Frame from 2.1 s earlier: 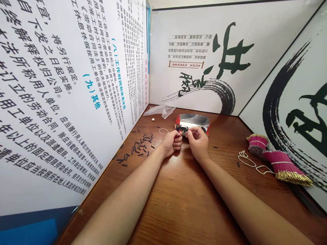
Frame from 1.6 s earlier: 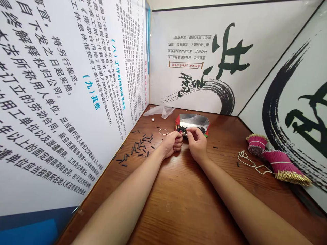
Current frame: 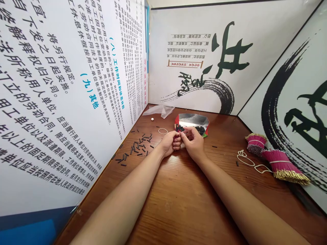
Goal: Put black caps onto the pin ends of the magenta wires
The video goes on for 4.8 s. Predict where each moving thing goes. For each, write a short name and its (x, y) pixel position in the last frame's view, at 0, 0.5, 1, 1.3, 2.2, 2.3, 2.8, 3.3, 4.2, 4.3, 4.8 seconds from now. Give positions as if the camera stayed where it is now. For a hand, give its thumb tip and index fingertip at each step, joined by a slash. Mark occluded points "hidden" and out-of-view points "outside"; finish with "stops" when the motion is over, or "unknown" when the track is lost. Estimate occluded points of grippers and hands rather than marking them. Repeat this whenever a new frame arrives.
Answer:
right hand: (181, 133)/(182, 129) (185, 132)/(184, 128) (183, 138)/(182, 133) (182, 139)/(181, 138) (184, 137)/(183, 130) (186, 136)/(184, 129) (187, 134)/(182, 131) (188, 130)/(186, 129) (190, 131)/(185, 131) (189, 131)/(186, 129) (184, 131)/(186, 128)

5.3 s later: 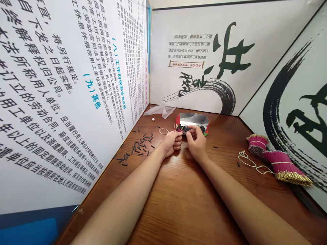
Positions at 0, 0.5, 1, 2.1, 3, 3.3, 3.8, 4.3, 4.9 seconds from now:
right hand: (187, 132)/(187, 128) (188, 136)/(187, 130) (183, 140)/(183, 137) (185, 138)/(186, 130) (186, 135)/(179, 134) (186, 134)/(180, 133) (186, 134)/(182, 133) (189, 131)/(188, 129) (192, 131)/(190, 128)

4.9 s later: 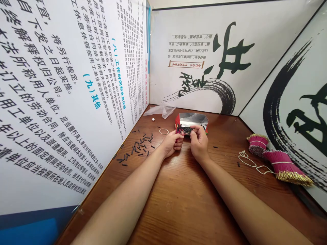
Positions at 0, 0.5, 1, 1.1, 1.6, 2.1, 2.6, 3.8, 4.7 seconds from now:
left hand: (185, 137)/(182, 135) (185, 138)/(183, 134) (185, 137)/(182, 135) (185, 137)/(182, 135) (185, 135)/(181, 134) (184, 135)/(181, 134) (184, 134)/(180, 134) (178, 132)/(179, 135) (184, 134)/(180, 135)
right hand: (192, 131)/(190, 128) (193, 132)/(191, 129) (191, 133)/(191, 128) (190, 132)/(190, 128) (185, 131)/(189, 129) (184, 132)/(187, 129) (186, 134)/(187, 128) stops

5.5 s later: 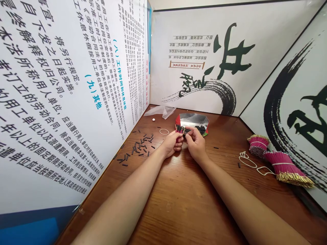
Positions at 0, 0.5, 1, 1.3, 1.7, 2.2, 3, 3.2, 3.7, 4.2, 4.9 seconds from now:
right hand: (186, 135)/(185, 128) (189, 135)/(188, 129) (184, 140)/(185, 136) (183, 140)/(183, 135) (183, 140)/(181, 136) (182, 140)/(180, 134) (188, 136)/(185, 129) (193, 133)/(187, 129) (188, 134)/(184, 132) (189, 134)/(188, 131) (192, 135)/(190, 133)

